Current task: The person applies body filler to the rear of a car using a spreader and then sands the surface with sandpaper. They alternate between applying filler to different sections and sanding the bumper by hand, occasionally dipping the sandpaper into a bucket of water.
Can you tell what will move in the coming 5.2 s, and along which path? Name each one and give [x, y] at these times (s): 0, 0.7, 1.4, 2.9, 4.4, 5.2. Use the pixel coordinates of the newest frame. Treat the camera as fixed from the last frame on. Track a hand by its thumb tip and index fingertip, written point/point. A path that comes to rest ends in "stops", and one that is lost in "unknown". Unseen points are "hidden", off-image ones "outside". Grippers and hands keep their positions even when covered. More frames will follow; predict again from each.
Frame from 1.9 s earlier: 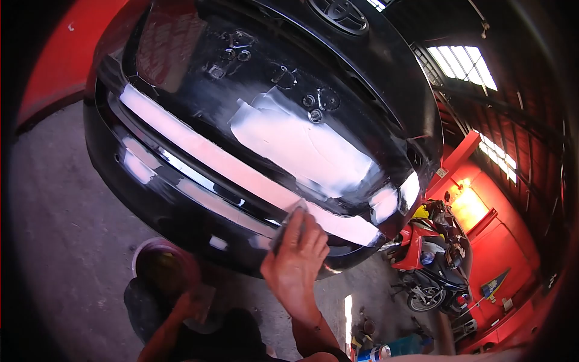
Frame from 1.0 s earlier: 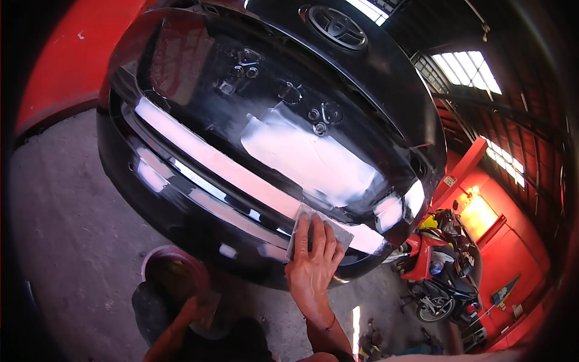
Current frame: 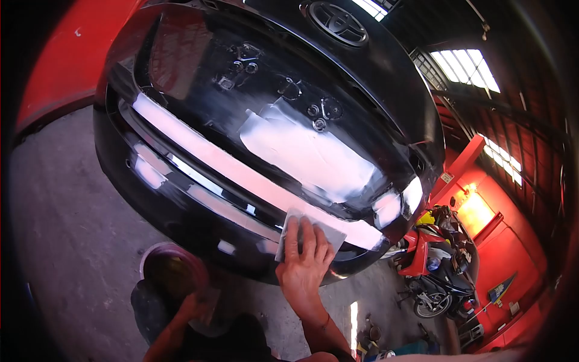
flat metal filler spreader: [309, 239] [328, 250] [340, 233] [341, 248] [250, 299] [253, 312]
left hand: [213, 304]/[210, 293] [211, 305]/[211, 296] [210, 307]/[207, 296] [194, 303]/[202, 297] [202, 303]/[209, 291] [208, 308]/[208, 299]
right hand: [292, 260]/[296, 221] [307, 272]/[313, 235] [326, 247]/[352, 221] [318, 253]/[337, 238] [249, 318]/[247, 297] [254, 307]/[259, 293]

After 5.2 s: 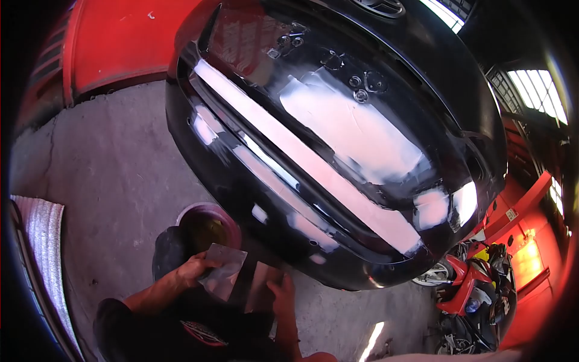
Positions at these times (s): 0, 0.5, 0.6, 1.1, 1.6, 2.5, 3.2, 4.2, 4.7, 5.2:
flat metal filler spreader: [265, 288] [260, 285] [259, 285] [271, 262] [221, 282] [300, 235] [288, 225] [253, 283] [253, 274] hidden
flat metal filler spreader: [223, 271] [216, 246] [215, 243] [224, 246] [208, 238] [212, 255] [216, 254] [239, 251] [203, 237] [207, 244]
left hand: [219, 264]/[224, 257] [210, 239]/[215, 232] [209, 236]/[215, 228] [215, 247]/[225, 236] [207, 239]/[208, 227] [209, 247]/[215, 240] [213, 250]/[220, 243] [231, 258]/[238, 251] [203, 228]/[213, 229] [210, 249]/[221, 247]
right hand: [267, 282]/[280, 272] [262, 285]/[278, 270] [262, 285]/[277, 272] [266, 283]/[273, 264] [233, 304]/[224, 280] [291, 260]/[300, 228] [284, 254]/[287, 225] [259, 286]/[265, 277] [251, 283]/[257, 269] [231, 274]/[243, 267]

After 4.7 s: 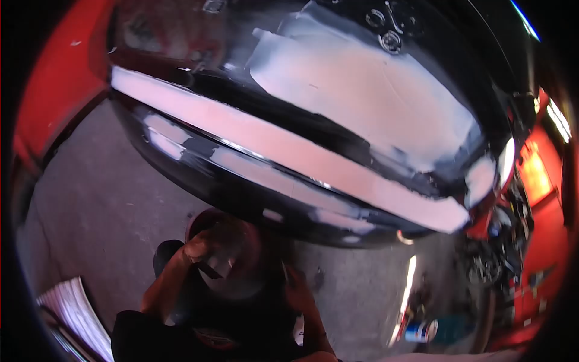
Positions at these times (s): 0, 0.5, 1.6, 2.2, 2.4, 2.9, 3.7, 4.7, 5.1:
flat metal filler spreader: [286, 274] hidden hidden [297, 283] [329, 289] [304, 289] [424, 247] hidden hidden
flat metal filler spreader: [219, 257] [226, 259] [234, 255] [264, 253] [285, 257] [293, 262] [252, 274] stops
left hand: [214, 247]/[226, 242] [231, 264]/[241, 255] [222, 258]/[228, 255] [258, 247]/[262, 241] [280, 252]/[285, 242] [282, 265]/[286, 252] [250, 278]/[253, 274] [256, 274]/[259, 271] [257, 275]/[257, 272]
right hand: [287, 284]/[288, 267] [265, 288]/[274, 273] [253, 279]/[256, 269] [295, 288]/[296, 277] [321, 298]/[328, 281] [293, 309]/[286, 289] [416, 257]/[425, 239] [418, 242]/[420, 230] [407, 243]/[409, 239]

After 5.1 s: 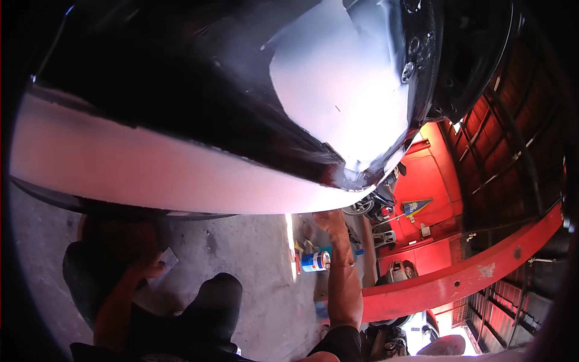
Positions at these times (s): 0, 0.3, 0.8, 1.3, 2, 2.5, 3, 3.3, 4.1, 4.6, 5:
right hand: [311, 207]/[313, 203] [312, 223]/[312, 218] [312, 210]/[315, 196] [326, 208]/[326, 194] [300, 213]/[299, 210] [314, 222]/[309, 207] [326, 226]/[328, 204] [324, 204]/[324, 192] [286, 216]/[282, 206] [308, 227]/[296, 204] [294, 225]/[282, 202]

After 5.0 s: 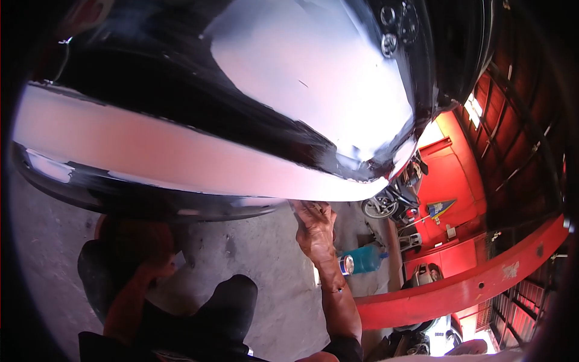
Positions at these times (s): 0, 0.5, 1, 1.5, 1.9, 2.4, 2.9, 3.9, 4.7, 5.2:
flat metal filler spreader: [309, 209] [311, 207] [331, 209] [323, 209] [334, 206] [326, 207] hidden hidden [287, 255] [315, 218]
flat metal filler spreader: [174, 263] [171, 263] [171, 262] [170, 264] [171, 262] [171, 261] [172, 263] [174, 262] [197, 266] [190, 277]
left hand: [174, 267]/[173, 261] [171, 267]/[172, 261] [172, 268]/[170, 264] [171, 267]/[170, 265] [170, 267]/[169, 263] [171, 266]/[171, 261] [172, 268]/[171, 265] [173, 267]/[172, 263] [193, 273]/[194, 252] [195, 289]/[189, 264]
right hand: [304, 224]/[291, 200] [311, 220]/[297, 195] [327, 227]/[315, 202] [321, 229]/[308, 205] [330, 222]/[320, 197] [324, 224]/[310, 198] [342, 207]/[343, 196] [292, 218]/[287, 206] [277, 269]/[279, 249] [303, 227]/[323, 204]

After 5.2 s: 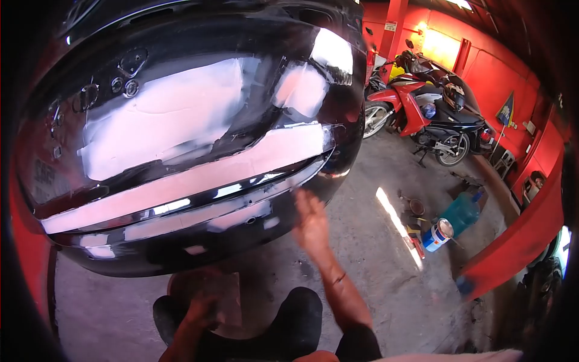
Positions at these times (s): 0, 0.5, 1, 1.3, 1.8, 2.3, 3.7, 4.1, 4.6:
flat metal filler spreader: [303, 206] [261, 308] [272, 226] [332, 187] [289, 214] [320, 236] [255, 301] [272, 288] [311, 244]
flat metal filler spreader: [220, 300] [215, 290] [213, 292] [211, 290] [218, 294] [219, 294] [225, 280] [228, 278] [238, 294]
left hand: [223, 308]/[220, 290] [216, 296]/[216, 281] [211, 296]/[207, 278] [205, 289]/[204, 274] [213, 293]/[214, 281] [221, 305]/[217, 284] [219, 275]/[220, 267] [224, 282]/[221, 267] [233, 297]/[235, 288]
right hand: [299, 221]/[297, 190] [269, 316]/[257, 296] [261, 244]/[258, 218] [318, 206]/[324, 180] [275, 233]/[278, 210] [325, 237]/[336, 217] [262, 322]/[247, 307] [278, 305]/[259, 290] [311, 254]/[303, 234]

